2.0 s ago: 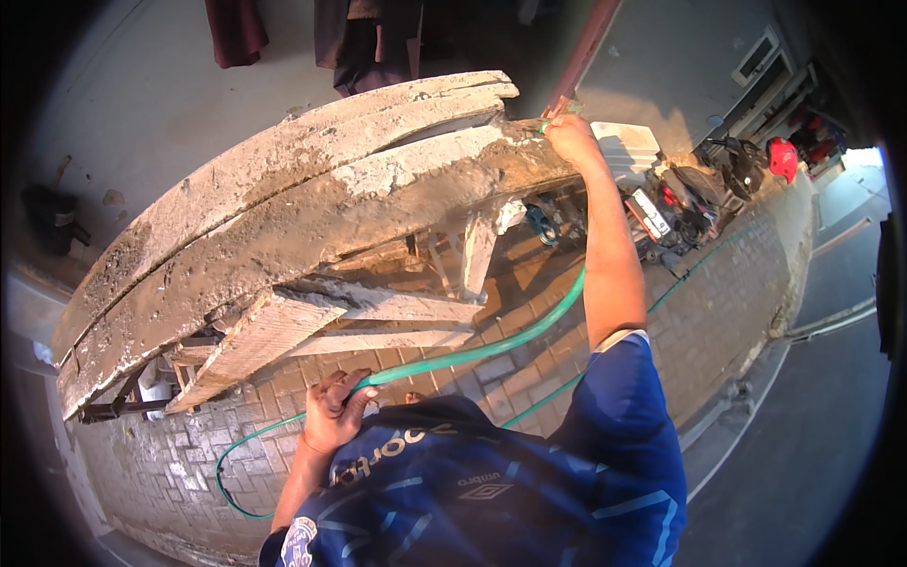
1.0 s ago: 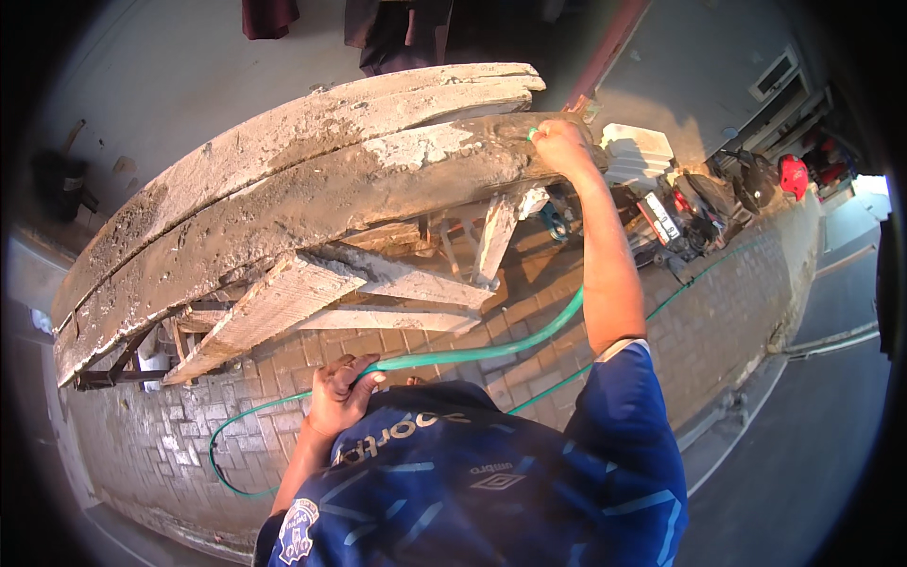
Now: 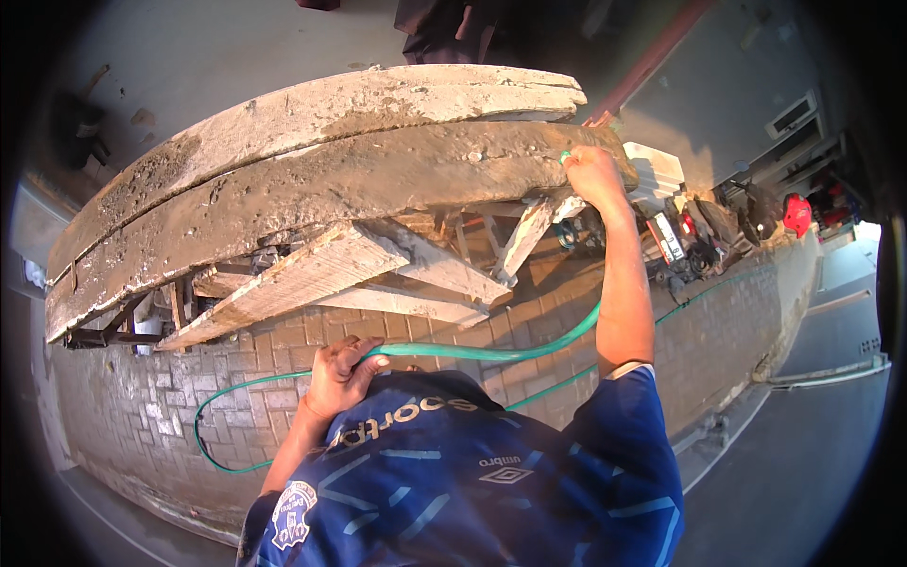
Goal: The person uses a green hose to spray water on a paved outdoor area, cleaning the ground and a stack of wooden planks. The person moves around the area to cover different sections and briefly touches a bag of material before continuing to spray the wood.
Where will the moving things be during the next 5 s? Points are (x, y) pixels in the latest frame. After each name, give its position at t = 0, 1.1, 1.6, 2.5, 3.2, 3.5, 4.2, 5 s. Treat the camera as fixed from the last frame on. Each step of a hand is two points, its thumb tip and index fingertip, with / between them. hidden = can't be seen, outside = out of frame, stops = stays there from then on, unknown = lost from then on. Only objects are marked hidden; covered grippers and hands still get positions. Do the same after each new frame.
green garden hose: (482, 354) (366, 344) (307, 343) (267, 316) (238, 296) (236, 297) (280, 302) (286, 307)
left hand: (386, 360)/(379, 344) (281, 372)/(273, 356) (240, 382)/(235, 369) (227, 381)/(214, 368) (194, 392)/(185, 385) (198, 394)/(190, 387) (215, 376)/(206, 363) (216, 388)/(208, 374)
right hand: (563, 158)/(569, 163) (392, 104)/(402, 103) (278, 125)/(290, 122) (192, 140)/(199, 137) (179, 105)/(185, 105) (162, 126)/(168, 125) (248, 77)/(250, 79) (262, 74)/(270, 77)

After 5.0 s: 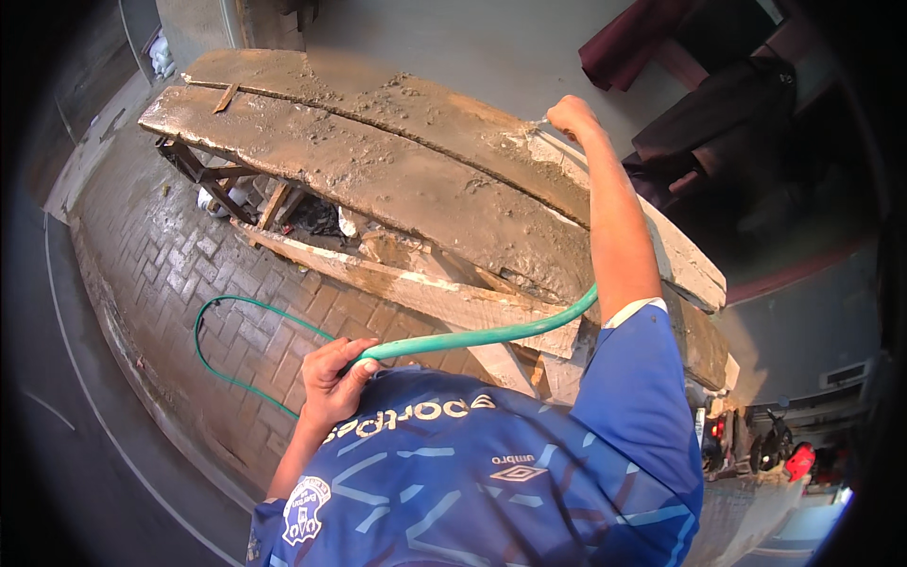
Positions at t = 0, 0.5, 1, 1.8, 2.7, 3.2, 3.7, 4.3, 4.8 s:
green garden hose: (485, 336) (495, 350) (481, 343) (500, 385) (565, 379) (597, 388) (609, 395) (629, 405) (621, 402)
left hand: (379, 363)/(374, 343) (396, 363)/(393, 342) (380, 364)/(375, 343) (389, 380)/(389, 361) (488, 403)/(482, 387) (536, 410)/(530, 392) (556, 411)/(551, 397) (600, 412)/(593, 395) (595, 414)/(591, 398)
right hand: (559, 117)/(560, 124) (570, 138)/(578, 141) (553, 120)/(554, 127) (644, 197)/(645, 207) (643, 182)/(642, 188) (661, 198)/(659, 199) (681, 220)/(677, 219) (730, 267)/(728, 272) (700, 240)/(698, 246)

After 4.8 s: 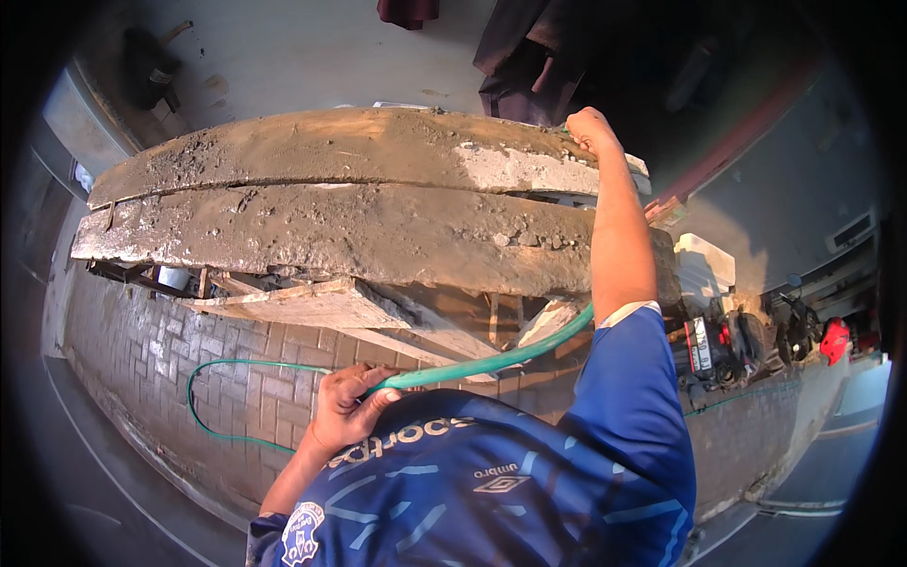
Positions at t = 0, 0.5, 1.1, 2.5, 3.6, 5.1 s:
green garden hose: (489, 364) (490, 358) (531, 366) (492, 411) (421, 520) (506, 459)
left hand: (401, 395)/(394, 376) (402, 390)/(395, 371) (447, 384)/(447, 358) (395, 421)/(392, 394) (371, 496)/(375, 489) (496, 301)/(496, 295)
right hand: (573, 126)/(573, 133) (571, 123)/(570, 129) (657, 158)/(654, 164) (658, 218)/(657, 229) (545, 475)/(540, 481) (600, 438)/(597, 442)

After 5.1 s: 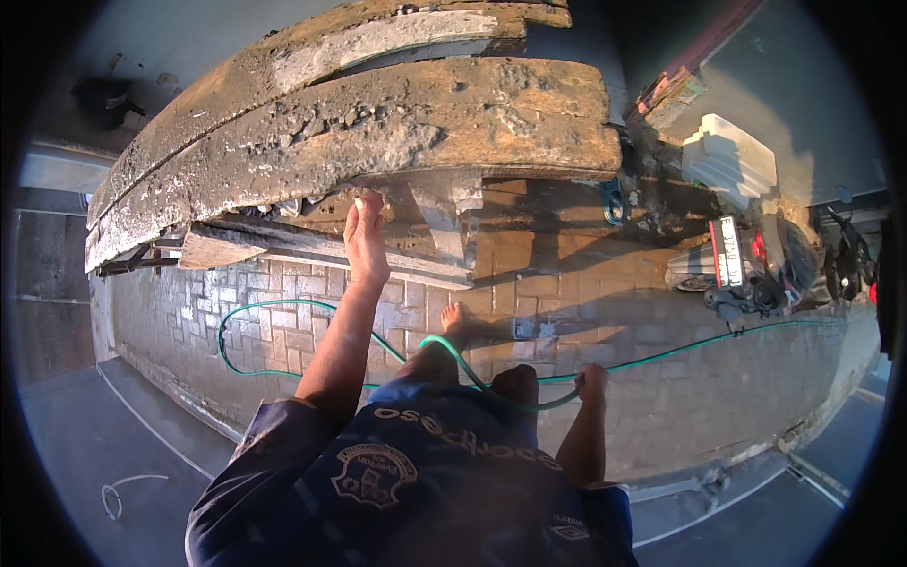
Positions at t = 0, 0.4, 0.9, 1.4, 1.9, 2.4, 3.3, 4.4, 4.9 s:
green garden hose: (475, 380) (496, 379) (530, 391) (554, 350) (559, 339) (566, 304) (574, 306) (597, 361) (569, 368)
left hand: (359, 201)/(374, 194) (373, 186)/(390, 187) (376, 189)/(391, 175) (362, 276)/(366, 271) (411, 345)/(400, 359) (536, 371)/(516, 387) (602, 284)/(574, 269) (620, 381)/(595, 389) (610, 409)/(532, 453)
right hand: (590, 364)/(585, 368) (603, 354)/(598, 358) (631, 376)/(626, 380) (649, 302)/(643, 309) (612, 292)/(609, 299) (611, 273)/(614, 277) (586, 261)/(589, 265) (540, 324)/(544, 332) (461, 304)/(477, 317)

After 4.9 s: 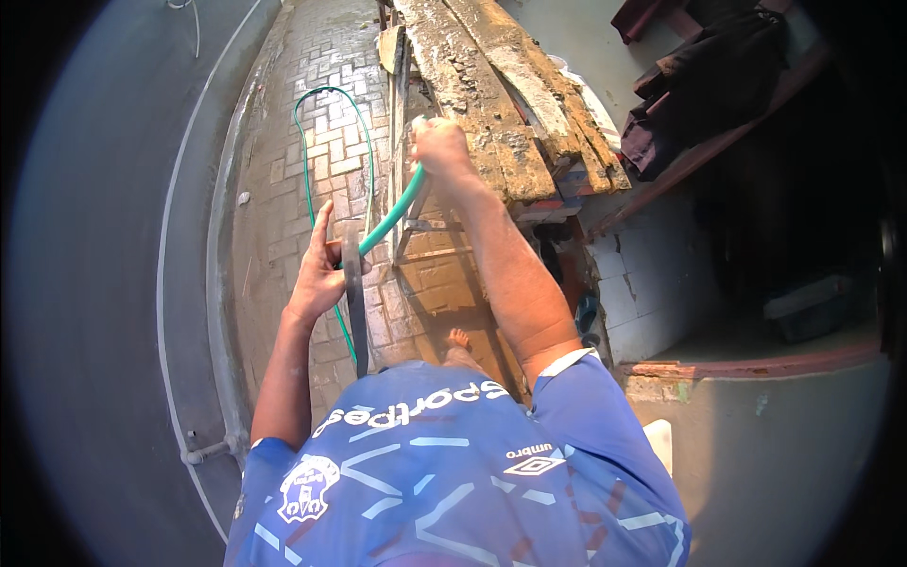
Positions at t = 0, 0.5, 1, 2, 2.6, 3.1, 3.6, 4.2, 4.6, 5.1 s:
green garden hose: (394, 215) (477, 182) (555, 152) (586, 180) (594, 206) (557, 147) (571, 155) (558, 262) (481, 288) (386, 324)
left hand: (367, 265)/(329, 203) (424, 249)/(410, 216) (515, 211)/(506, 193) (545, 220)/(542, 202) (535, 255)/(531, 235) (522, 196)/(514, 183) (541, 187)/(534, 176) (481, 295)/(484, 279) (417, 336)/(411, 317) (346, 382)/(341, 376)
right hand: (421, 128)/(414, 143) (510, 70)/(504, 80) (543, 27)/(546, 40) (576, 80)/(575, 85) (584, 98)/(590, 107) (548, 40)/(551, 49) (567, 59)/(566, 66) (571, 149)/(580, 156) (526, 146)/(527, 159) (432, 265)/(437, 279)

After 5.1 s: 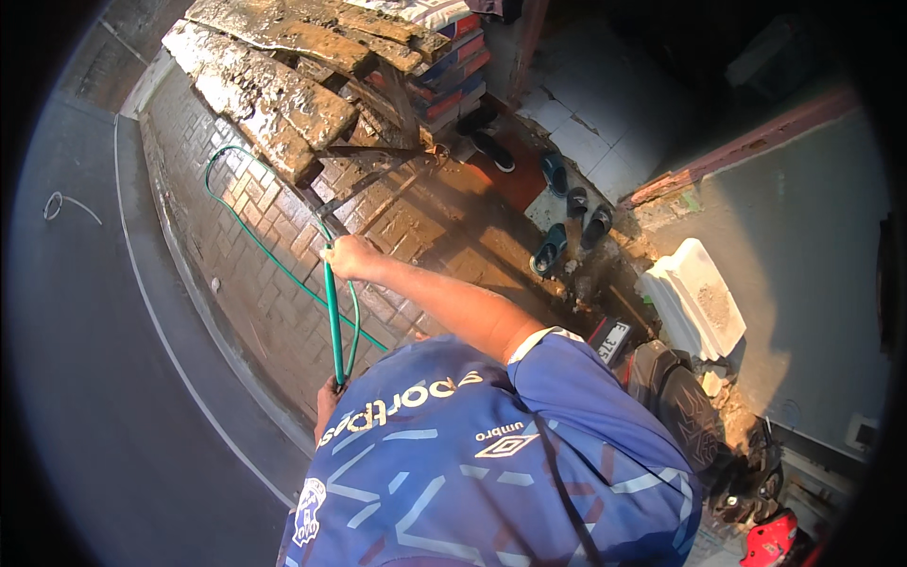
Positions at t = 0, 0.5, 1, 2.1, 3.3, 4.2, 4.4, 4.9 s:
green garden hose: (335, 319) (349, 379) (367, 350) (292, 339) (288, 329) (303, 311) (302, 310) (262, 315)
left hand: (347, 383)/(343, 380) (346, 365)/(345, 373) (340, 336)/(341, 347) (302, 351)/(288, 342) (292, 349)/(292, 344) (306, 333)/(306, 328) (306, 332)/(301, 326) (271, 336)/(265, 325)
right hand: (320, 252)/(339, 257) (516, 323)/(524, 326) (512, 326)/(521, 333) (514, 321)/(518, 322) (370, 354)/(390, 335) (373, 351)/(392, 340) (372, 350)/(391, 339) (372, 362)/(385, 359)

